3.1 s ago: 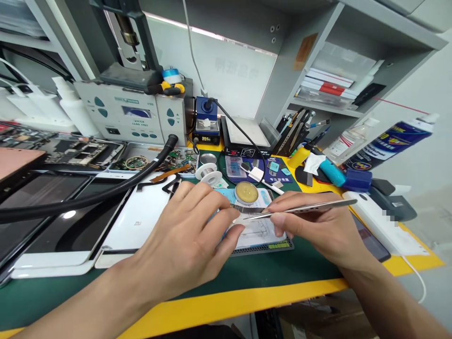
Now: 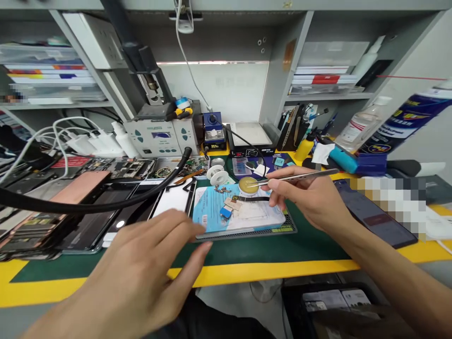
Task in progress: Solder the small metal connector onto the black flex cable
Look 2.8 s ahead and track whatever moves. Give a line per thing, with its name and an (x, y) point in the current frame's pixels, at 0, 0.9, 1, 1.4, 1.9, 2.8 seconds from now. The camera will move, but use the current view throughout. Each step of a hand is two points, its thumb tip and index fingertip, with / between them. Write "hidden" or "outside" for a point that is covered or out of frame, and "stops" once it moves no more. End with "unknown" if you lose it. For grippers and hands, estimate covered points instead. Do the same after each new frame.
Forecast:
metal tweezers: (297, 176) (291, 185) (291, 187) stops
right hand: (268, 183)/(266, 181) (264, 185)/(271, 192) (262, 190)/(268, 194) stops

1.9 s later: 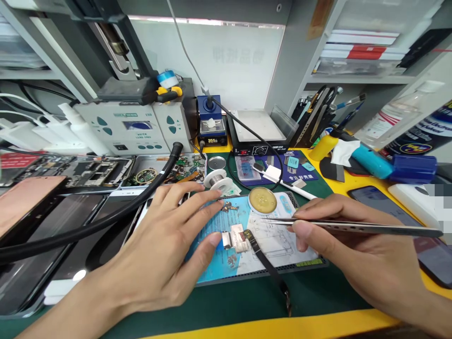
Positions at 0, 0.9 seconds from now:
left hand: (211, 232)/(224, 206) (209, 219)/(217, 206)

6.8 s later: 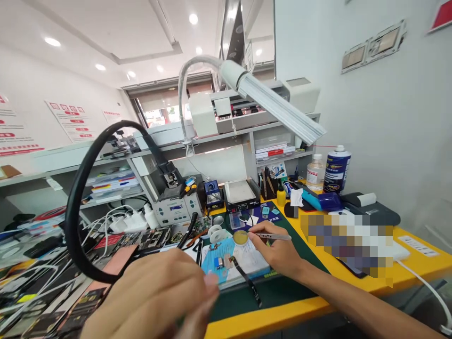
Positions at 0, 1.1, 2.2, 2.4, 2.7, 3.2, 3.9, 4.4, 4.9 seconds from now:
metal tweezers: (269, 236) (248, 230) (248, 250) (248, 252) (251, 249) (245, 257) (247, 259) (247, 263) (248, 272)
black flex cable with metal connector and blue plug: (233, 260) (229, 256) (227, 253) stops
right hand: (250, 234)/(249, 236) (235, 239)/(238, 240) (243, 256)/(233, 256) (245, 260)/(232, 260) (252, 261)/(233, 256) (244, 258)/(228, 261) (243, 261)/(230, 265) (244, 262)/(230, 267) (248, 268)/(232, 268)

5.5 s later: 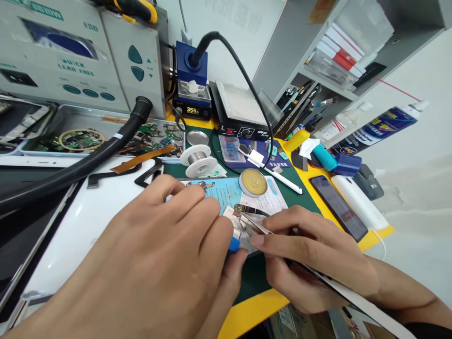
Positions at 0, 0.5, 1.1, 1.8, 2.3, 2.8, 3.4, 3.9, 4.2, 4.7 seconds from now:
metal tweezers: (318, 275) (317, 275) (317, 276) (314, 277) (319, 272) (316, 276) (311, 280) (309, 279) (319, 277) (314, 276)
left hand: (243, 245)/(223, 251) (238, 241)/(223, 249) (238, 242)/(225, 250) (235, 242)/(224, 246) (239, 240)/(224, 244) (234, 238)/(227, 242) (229, 240)/(222, 248) (224, 237)/(220, 246) (224, 236)/(218, 245) (227, 235)/(215, 253)
right hand: (277, 240)/(254, 244) (276, 242)/(254, 246) (273, 242)/(251, 243) (274, 244)/(252, 243) (280, 240)/(255, 246) (280, 243)/(252, 245) (270, 244)/(248, 248) (269, 253)/(248, 250) (277, 246)/(255, 250) (276, 244)/(252, 247)

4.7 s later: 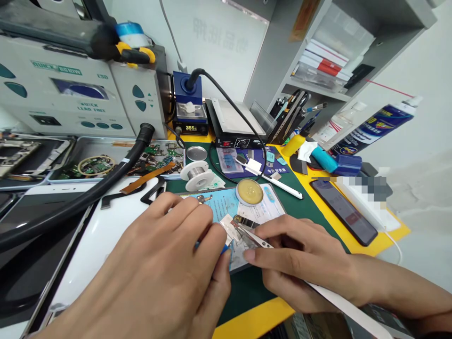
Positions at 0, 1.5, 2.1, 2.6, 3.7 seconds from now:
metal tweezers: (307, 282) (305, 283) (334, 243) (350, 234) (354, 231)
left hand: (222, 246)/(213, 263) (222, 244)/(217, 260) (220, 241)/(215, 249) (224, 236)/(234, 235) (225, 237)/(238, 236)
right hand: (272, 252)/(248, 256) (268, 254)/(247, 255) (288, 231)/(276, 238) (290, 231)/(294, 231) (292, 233)/(300, 216)

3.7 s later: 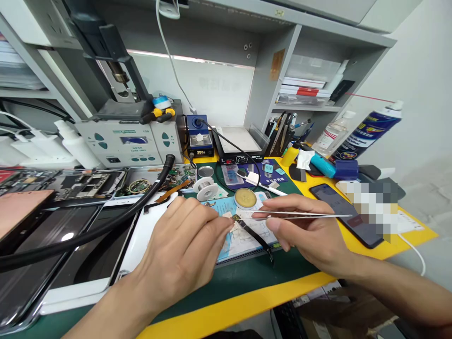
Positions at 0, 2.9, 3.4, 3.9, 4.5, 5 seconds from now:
metal tweezers: (300, 215) hidden hidden (330, 199) stops
left hand: (221, 227)/(228, 225) outside outside outside (240, 322)/(234, 286) outside/(241, 306)

